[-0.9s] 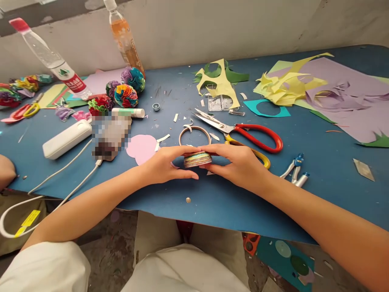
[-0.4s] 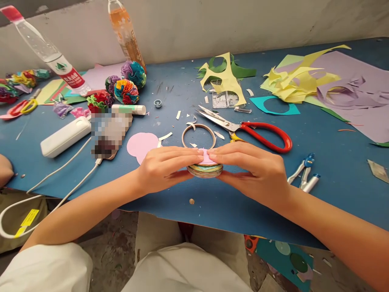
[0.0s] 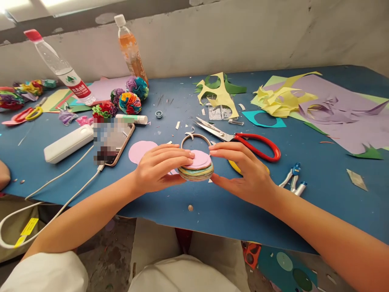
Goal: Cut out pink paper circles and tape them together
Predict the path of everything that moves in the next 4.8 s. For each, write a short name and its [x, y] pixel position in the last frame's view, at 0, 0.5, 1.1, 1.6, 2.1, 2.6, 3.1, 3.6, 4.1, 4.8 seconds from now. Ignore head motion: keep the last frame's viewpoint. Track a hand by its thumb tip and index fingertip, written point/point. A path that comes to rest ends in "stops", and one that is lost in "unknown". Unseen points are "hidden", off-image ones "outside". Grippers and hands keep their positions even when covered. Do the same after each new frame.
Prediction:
stack of small multicolored paper circles: [196, 165] [158, 124] [153, 130] stops
large pink paper circles: [143, 152] [143, 152] [145, 156] [138, 144] [190, 191] [192, 188] [191, 186] [187, 180] [210, 190] [212, 191]
blue and white drawing compass: [294, 179] [294, 179] [294, 179] [294, 179] [294, 179] [294, 179] [294, 179] [294, 179] [294, 179] [304, 190]
left hand: [191, 174]/[193, 163] [153, 130]/[160, 121] [153, 158]/[139, 144] [151, 150]/[145, 145] [189, 187]/[185, 178] [194, 191]/[199, 183] [197, 191]/[208, 185] [194, 182]/[202, 179] [195, 182]/[200, 169] [198, 195]/[205, 197]
right hand: [209, 170]/[208, 155] [212, 156]/[208, 145] [208, 159]/[201, 154] [206, 186]/[200, 171] [200, 192]/[195, 183] [196, 192]/[193, 168] [199, 192]/[193, 170] [198, 187]/[198, 174] [227, 186]/[227, 176] [293, 166]/[301, 168]

